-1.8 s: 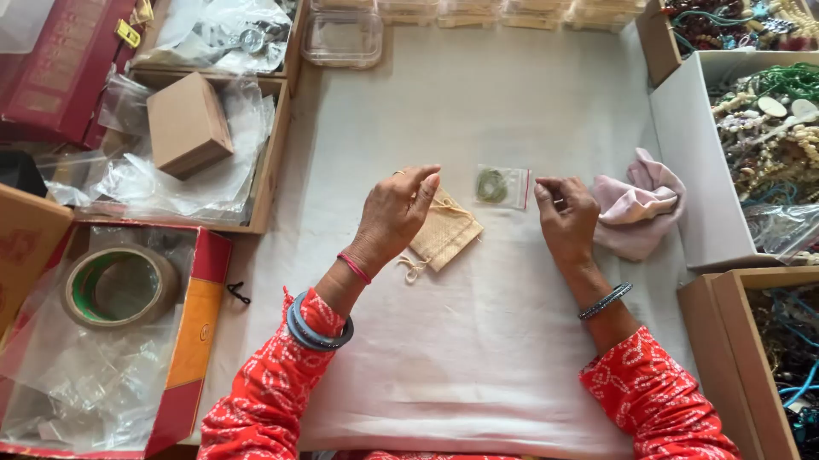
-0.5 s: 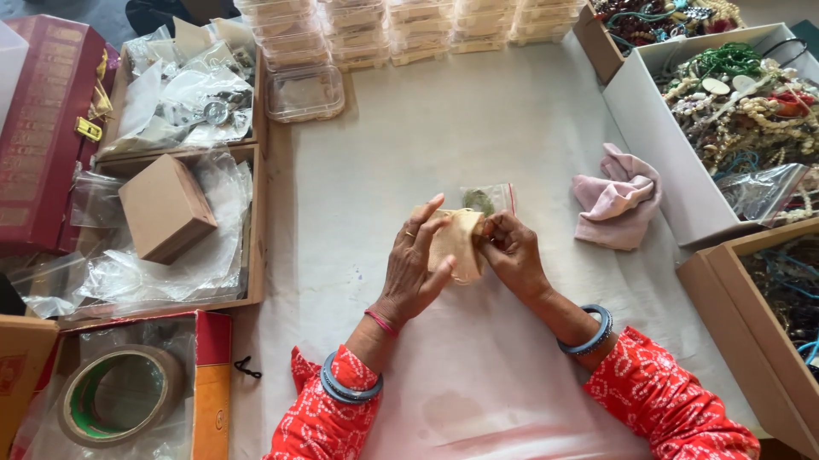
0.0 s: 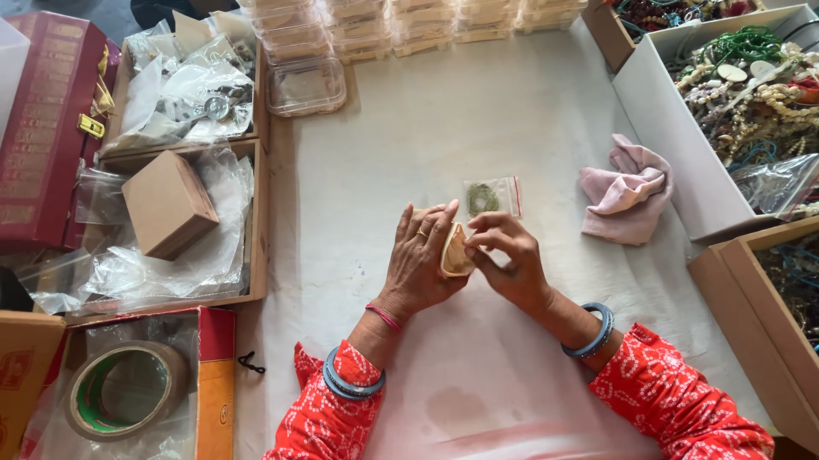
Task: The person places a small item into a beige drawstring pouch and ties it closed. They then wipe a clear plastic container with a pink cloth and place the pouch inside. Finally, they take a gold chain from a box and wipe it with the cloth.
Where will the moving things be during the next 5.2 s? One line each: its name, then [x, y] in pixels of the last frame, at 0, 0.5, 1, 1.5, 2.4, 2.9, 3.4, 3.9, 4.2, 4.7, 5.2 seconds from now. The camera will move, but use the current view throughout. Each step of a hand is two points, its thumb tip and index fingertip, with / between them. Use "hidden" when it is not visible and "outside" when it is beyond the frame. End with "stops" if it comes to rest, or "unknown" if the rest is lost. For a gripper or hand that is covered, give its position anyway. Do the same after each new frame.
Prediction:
beige drawstring pouch: [454, 249] [452, 239] [457, 245] [452, 242] [451, 242] [452, 239] [453, 250] [425, 244] [420, 243] [422, 247] [456, 242]
small zip bag with green beads: [491, 197] [491, 197] [491, 197] [487, 201] [508, 195] [508, 197] [475, 241] hidden hidden hidden hidden
left hand: [471, 272]/[453, 201] [477, 273]/[439, 193] [467, 277]/[449, 201] [463, 263]/[432, 194] [467, 264]/[433, 195] [469, 265]/[429, 192] [475, 276]/[447, 200] [492, 271]/[453, 258] [479, 259]/[453, 254] [463, 254]/[452, 259] [445, 238]/[435, 225]
right hand: [469, 248]/[469, 242] [479, 238]/[464, 238] [459, 256]/[460, 259] [506, 205]/[517, 193] [513, 195]/[532, 182] [514, 200]/[524, 193] [475, 247]/[462, 236] [467, 246]/[464, 235] [468, 255]/[453, 237] [462, 255]/[462, 250] [469, 264]/[462, 258]

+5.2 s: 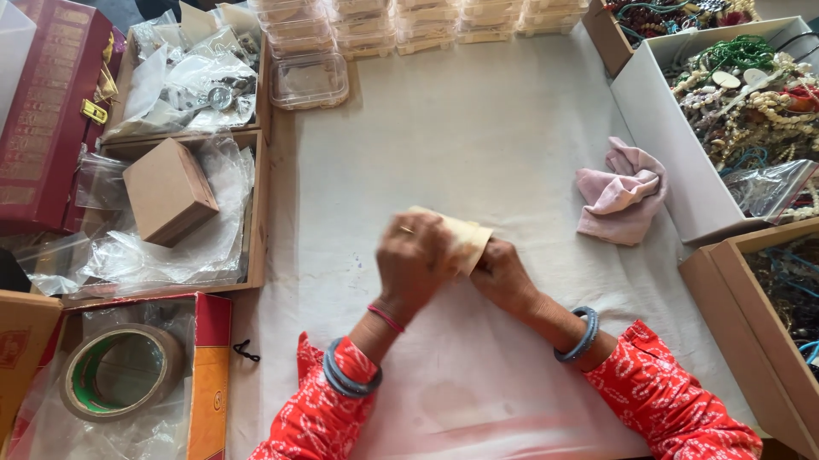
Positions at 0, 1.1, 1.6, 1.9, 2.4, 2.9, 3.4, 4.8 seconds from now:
beige drawstring pouch: [458, 238] [455, 239] [430, 230] [445, 227] [442, 225] [435, 218] [424, 227] [446, 228]
left hand: [448, 232]/[438, 219] [468, 274]/[454, 202] [471, 263]/[483, 223] [453, 239]/[443, 215] [430, 231]/[433, 213] [409, 220]/[415, 199] [393, 223]/[395, 217] [435, 234]/[438, 204]
right hand: [470, 261]/[463, 255] [478, 244]/[460, 241] [493, 230]/[469, 201] [484, 231]/[476, 221] [473, 234]/[465, 207] [481, 221]/[480, 209] [490, 211]/[489, 219] [456, 288]/[451, 268]

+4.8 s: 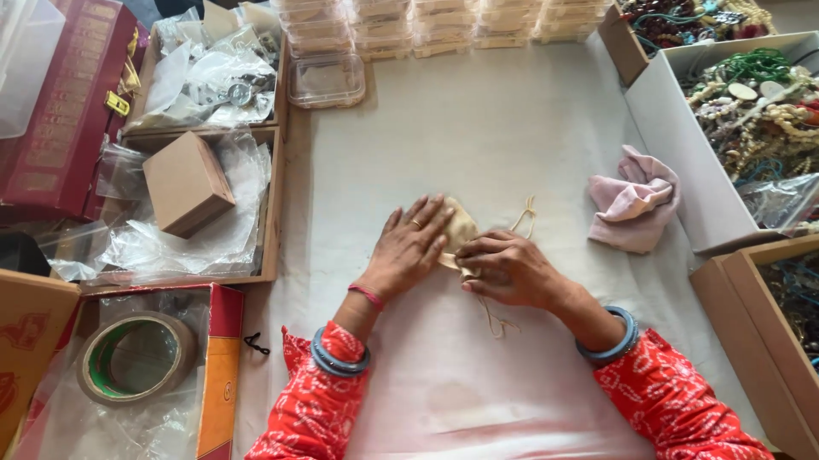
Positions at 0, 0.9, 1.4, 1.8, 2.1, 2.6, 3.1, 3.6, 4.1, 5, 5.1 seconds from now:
beige drawstring pouch: [456, 230] [465, 237] [469, 234] [456, 238] [458, 241] [448, 241] [463, 229] [482, 252] [478, 260] stops
left hand: [444, 236]/[448, 206] [444, 236]/[438, 204] [441, 225]/[439, 210] [447, 230]/[447, 220] [443, 230]/[440, 230] [408, 198]/[436, 198] [398, 195]/[420, 217] [474, 249]/[470, 216] [443, 245]/[465, 244] [467, 254]/[462, 236] [467, 256]/[462, 238]
right hand: [463, 289]/[459, 269] [493, 236]/[491, 219] [506, 227]/[520, 185] [484, 233]/[507, 184] [479, 243]/[478, 217] [487, 234]/[487, 232] [481, 245]/[494, 183] [486, 235]/[478, 217] [499, 248]/[486, 246] [599, 330]/[607, 304] [591, 322]/[599, 299]

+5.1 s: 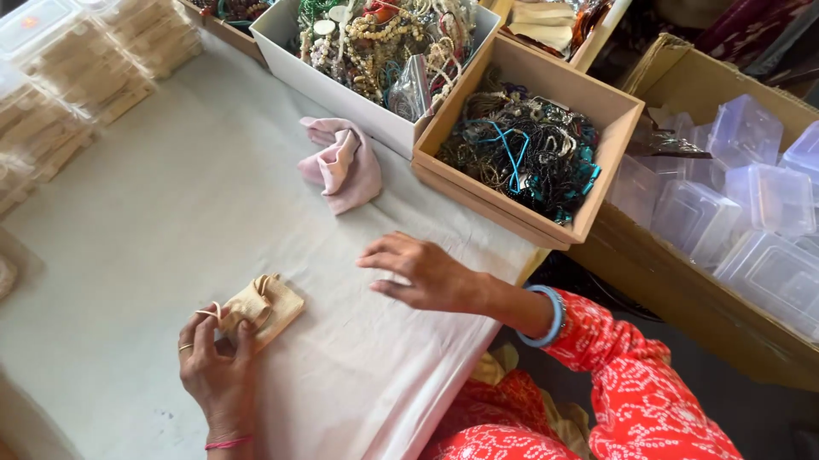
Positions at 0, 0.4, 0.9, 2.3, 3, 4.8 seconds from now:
beige drawstring pouch: [261, 313] [232, 313] [242, 323] [241, 261] [260, 238] [252, 247]
left hand: [245, 322]/[227, 311] [243, 329]/[219, 316] [234, 333]/[220, 316] outside outside unknown
right hand: [374, 289]/[366, 265] [230, 346]/[181, 315] [239, 316]/[220, 302] [248, 275]/[219, 237] [259, 242]/[240, 204] [260, 250]/[237, 227]

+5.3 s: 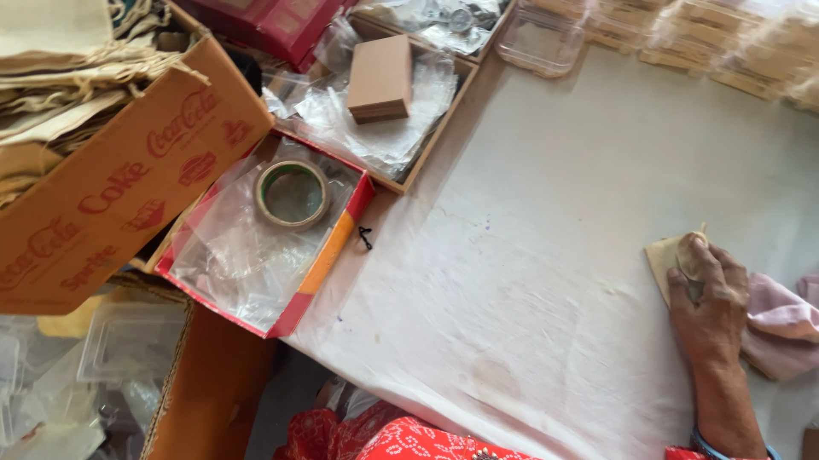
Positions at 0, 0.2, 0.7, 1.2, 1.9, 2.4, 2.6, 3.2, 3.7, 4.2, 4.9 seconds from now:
beige drawstring pouch: [674, 263] [677, 265] [678, 269] [704, 268] [728, 227] stops
pink cloth: [781, 322] [781, 322] [781, 322] [781, 322] [781, 322] [781, 322] [781, 322] [803, 309] [796, 291] [574, 217] [610, 199]
clear plastic container with red sticker: hidden hidden [211, 298] [551, 241] [589, 226] [590, 228] [594, 233] [608, 233] [608, 230] [617, 222] [588, 224]
right hand: [674, 271]/[694, 244] [673, 274]/[695, 243] [673, 274]/[695, 242] [663, 274]/[714, 245] [594, 255]/[584, 253] [586, 260]/[580, 269] [582, 261]/[576, 267] [801, 290]/outside [787, 292]/[815, 281] [577, 237]/[587, 213] [594, 238]/[595, 214]

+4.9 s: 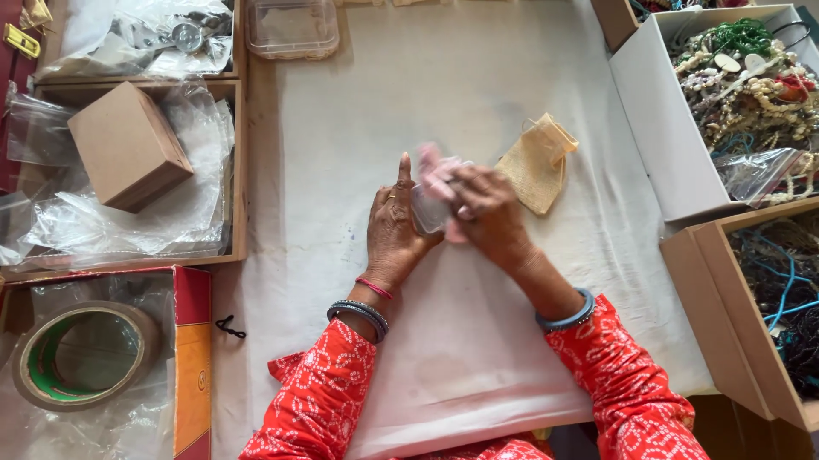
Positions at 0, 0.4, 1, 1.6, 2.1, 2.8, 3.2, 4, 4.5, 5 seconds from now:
pink cloth: [442, 183] [487, 175] [472, 209] [503, 249] [503, 249] [503, 249] [503, 249] [503, 249] [503, 249] [480, 243]
clear plastic container with red sticker: [433, 202] [439, 195] [415, 178] [449, 197] [445, 204] [447, 207] [456, 205] [462, 199] [390, 173] [414, 181]
left hand: [446, 231]/[400, 154] [452, 210]/[414, 172] [386, 179]/[389, 175] [444, 204]/[411, 158] [462, 222]/[422, 166] [463, 226]/[423, 158] [443, 232]/[422, 152] [430, 223]/[429, 160] [352, 163]/[373, 153] [375, 169]/[389, 151]
right hand: [444, 211]/[433, 190] [494, 183]/[493, 163] [491, 218]/[477, 209] [476, 208]/[475, 178] [452, 224]/[459, 193] [460, 208]/[461, 198] [484, 190]/[489, 165] [488, 172]/[491, 157] [491, 220]/[500, 168] [487, 235]/[476, 208]

